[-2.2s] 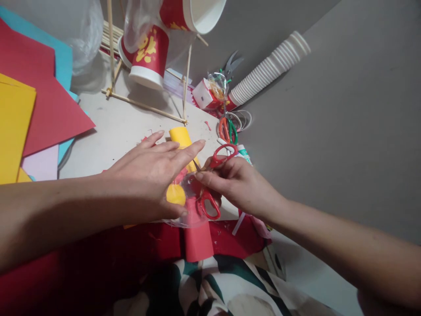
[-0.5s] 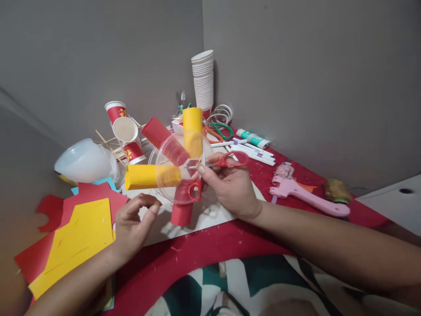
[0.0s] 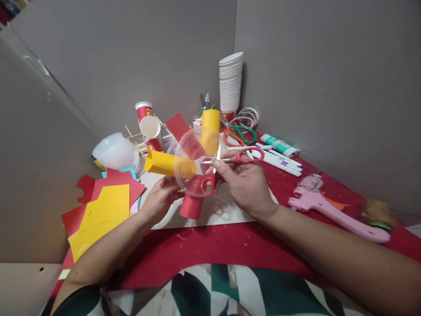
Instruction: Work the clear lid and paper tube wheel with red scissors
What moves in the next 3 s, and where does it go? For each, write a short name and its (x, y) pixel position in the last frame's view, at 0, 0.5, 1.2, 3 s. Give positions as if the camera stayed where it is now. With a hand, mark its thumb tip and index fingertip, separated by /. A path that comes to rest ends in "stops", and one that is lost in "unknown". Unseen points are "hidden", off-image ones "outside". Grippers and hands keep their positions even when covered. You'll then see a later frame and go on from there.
red-handled scissors: (224, 164) (218, 173) (218, 175) (222, 175)
left hand: (186, 182)/(189, 180) (184, 176)/(184, 181) (185, 182)/(184, 178) (176, 184)/(176, 183)
right hand: (208, 160)/(217, 163) (199, 167)/(207, 168) (204, 166)/(208, 180) (206, 167)/(211, 182)

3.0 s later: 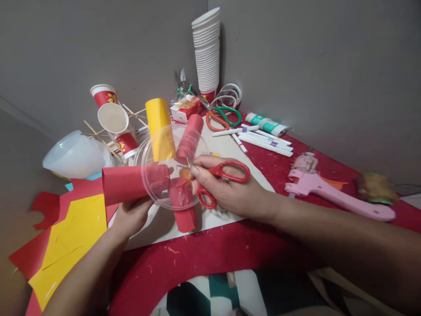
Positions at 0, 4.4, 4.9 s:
clear lid wheel with red and yellow paper tubes: (171, 169) (173, 167) (175, 182)
red-handled scissors: (210, 177) (218, 179) (212, 193)
right hand: (188, 169)/(198, 188) (191, 169)/(200, 190) (190, 190)/(201, 200)

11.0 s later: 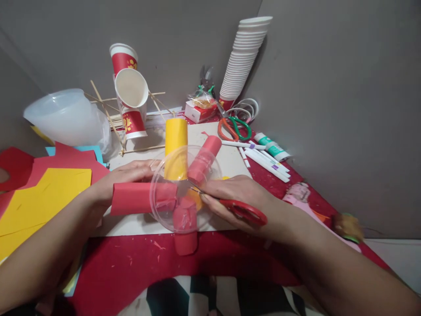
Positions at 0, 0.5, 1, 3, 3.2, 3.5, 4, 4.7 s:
clear lid wheel with red and yellow paper tubes: (182, 188) (184, 191) (195, 176) (171, 159) (169, 159) (167, 157) (171, 168) (178, 184)
red-handled scissors: (227, 205) (222, 212) (229, 189) (253, 169) (232, 175) (216, 186) (220, 194) (220, 194)
right hand: (202, 197)/(211, 211) (202, 203)/(217, 219) (207, 175)/(212, 201) (230, 166)/(239, 177) (233, 174)/(234, 180) (224, 181)/(223, 185) (236, 136)/(235, 140) (176, 115)/(178, 109)

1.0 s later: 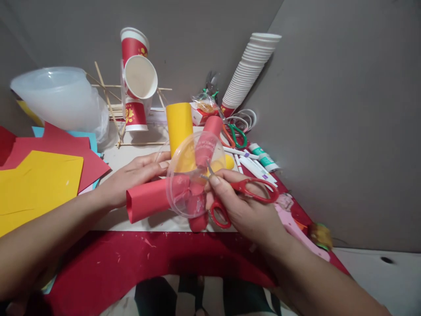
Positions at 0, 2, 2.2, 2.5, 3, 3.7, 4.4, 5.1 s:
clear lid wheel with red and yellow paper tubes: (193, 176) (169, 156) (168, 156) (166, 154) (169, 165) (173, 182) (171, 187) (171, 187)
red-handled scissors: (232, 191) (253, 174) (228, 179) (211, 187) (214, 195) stops
small red and white box of rubber bands: (205, 112) (205, 112) (205, 112) (205, 112) (205, 112) (203, 104) (192, 110) (195, 107)
left hand: (177, 165)/(189, 164) (149, 147)/(158, 157) (149, 150)/(156, 156) (148, 153)/(152, 157) unknown
right hand: (209, 175)/(212, 202) (231, 169)/(237, 181) (229, 177)/(229, 184) (219, 184)/(217, 187) (237, 142)/(235, 145) (179, 113)/(181, 108) (188, 122)/(191, 123) unknown

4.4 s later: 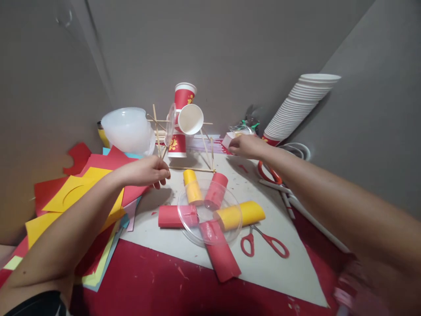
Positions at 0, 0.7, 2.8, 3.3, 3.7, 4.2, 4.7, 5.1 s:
long wooden stick: hidden hidden hidden hidden hidden (164, 39) (243, 106) (290, 190)
red paper cup wheel on a wooden stick stand: (184, 124) (184, 124) (198, 126) stops
left hand: (170, 178)/(169, 183) (134, 130)/(131, 122) unknown

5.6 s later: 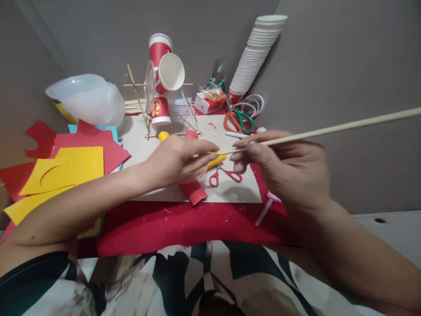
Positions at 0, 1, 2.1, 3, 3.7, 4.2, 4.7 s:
clear lid wheel with red and yellow paper tubes: (191, 174) (183, 164) (182, 164) (180, 164) (183, 165) (186, 163) (180, 163)
long wooden stick: (296, 137) (204, 121) (186, 120) (194, 114) (190, 107) (193, 110) (222, 125)
left hand: (211, 152)/(212, 156) (165, 155)/(165, 143) (164, 159)/(167, 145) (167, 159)/(161, 157) (181, 150)/(181, 146) (184, 149)/(187, 138) (156, 171)/(153, 175)
right hand: (248, 142)/(242, 144) (186, 134)/(191, 143) (176, 142)/(185, 146) (173, 144)/(185, 150) (172, 139)/(185, 144) (178, 139)/(183, 143) (189, 150)/(189, 155)

